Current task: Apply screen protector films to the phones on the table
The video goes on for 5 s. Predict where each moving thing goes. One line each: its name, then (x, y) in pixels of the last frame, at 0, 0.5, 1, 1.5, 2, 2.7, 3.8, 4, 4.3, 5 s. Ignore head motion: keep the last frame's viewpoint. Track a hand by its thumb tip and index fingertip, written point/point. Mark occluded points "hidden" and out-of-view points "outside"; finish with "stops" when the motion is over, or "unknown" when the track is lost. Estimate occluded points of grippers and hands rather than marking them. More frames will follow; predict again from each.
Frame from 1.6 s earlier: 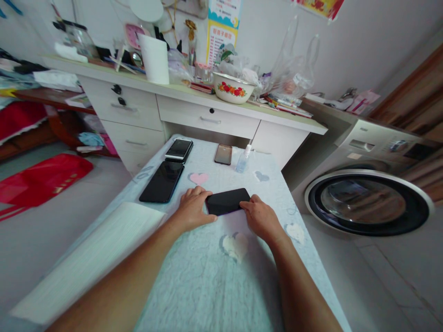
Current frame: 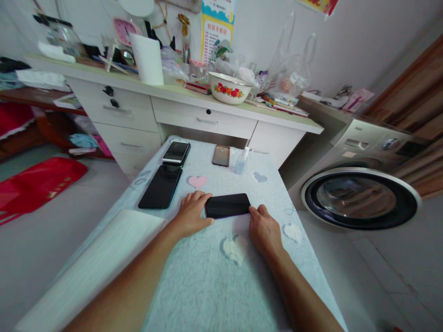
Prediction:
right hand: (254, 215)/(249, 214) (244, 223)/(238, 220) (242, 221)/(235, 218) (253, 212)/(248, 211) (235, 222)/(229, 219) (251, 204)/(244, 202) (251, 202)/(245, 201) (249, 197)/(244, 198) (246, 196)/(241, 198) (249, 198)/(243, 197)

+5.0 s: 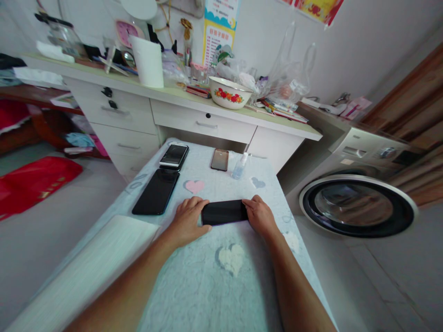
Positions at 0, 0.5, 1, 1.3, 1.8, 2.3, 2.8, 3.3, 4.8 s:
right hand: (247, 205)/(241, 203) (245, 208)/(238, 205) (250, 209)/(244, 208) (251, 218)/(247, 218) (248, 213)/(243, 213) (245, 203)/(238, 202) (246, 212)/(240, 212) (247, 219)/(243, 221) (245, 215)/(238, 216)

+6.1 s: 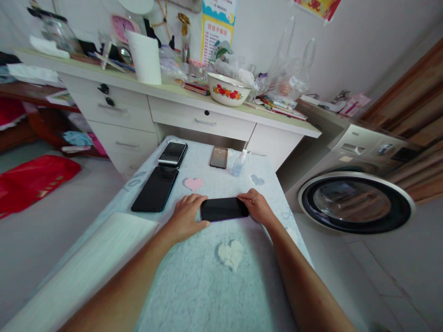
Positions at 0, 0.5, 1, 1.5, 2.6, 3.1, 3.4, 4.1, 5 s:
right hand: (242, 199)/(236, 200) (241, 204)/(234, 206) (240, 203)/(234, 204) (237, 204)/(231, 205) (229, 201)/(226, 203) (230, 202)/(227, 203) (223, 203)/(220, 204) (209, 204)/(204, 205) (208, 211)/(203, 214)

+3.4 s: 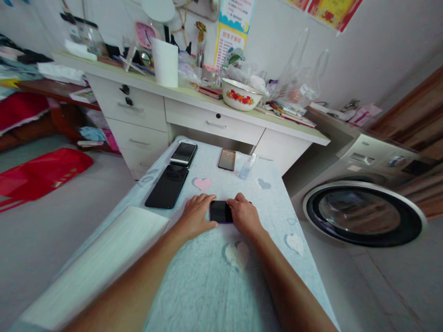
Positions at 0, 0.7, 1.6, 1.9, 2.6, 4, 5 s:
right hand: (231, 204)/(228, 206) (217, 205)/(213, 205) (217, 212)/(211, 214) (220, 224)/(210, 231) (221, 208)/(214, 207) (230, 208)/(226, 206) (237, 211)/(230, 208)

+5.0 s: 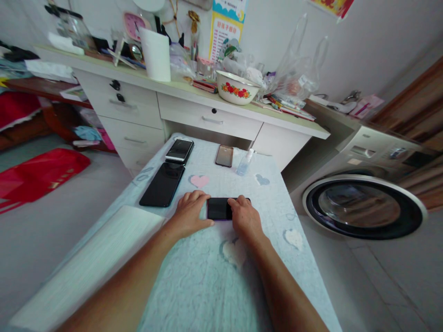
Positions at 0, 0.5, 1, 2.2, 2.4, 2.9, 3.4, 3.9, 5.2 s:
right hand: (234, 208)/(228, 205) (250, 205)/(245, 207) (227, 210)/(223, 210) (251, 205)/(247, 207) (246, 208)/(242, 210) (226, 214)/(222, 213) (227, 212)/(221, 208) (251, 207)/(246, 206) (231, 215)/(224, 210)

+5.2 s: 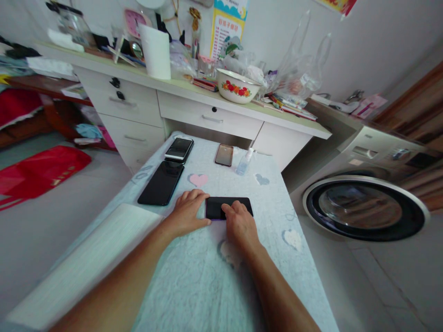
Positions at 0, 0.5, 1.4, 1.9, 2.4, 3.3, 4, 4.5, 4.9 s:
right hand: (230, 214)/(223, 209) (247, 210)/(242, 210) (224, 219)/(219, 220) (250, 208)/(245, 206) (235, 217)/(231, 218) (244, 213)/(239, 212) (221, 226)/(216, 223) (231, 228)/(225, 226) (253, 218)/(247, 220)

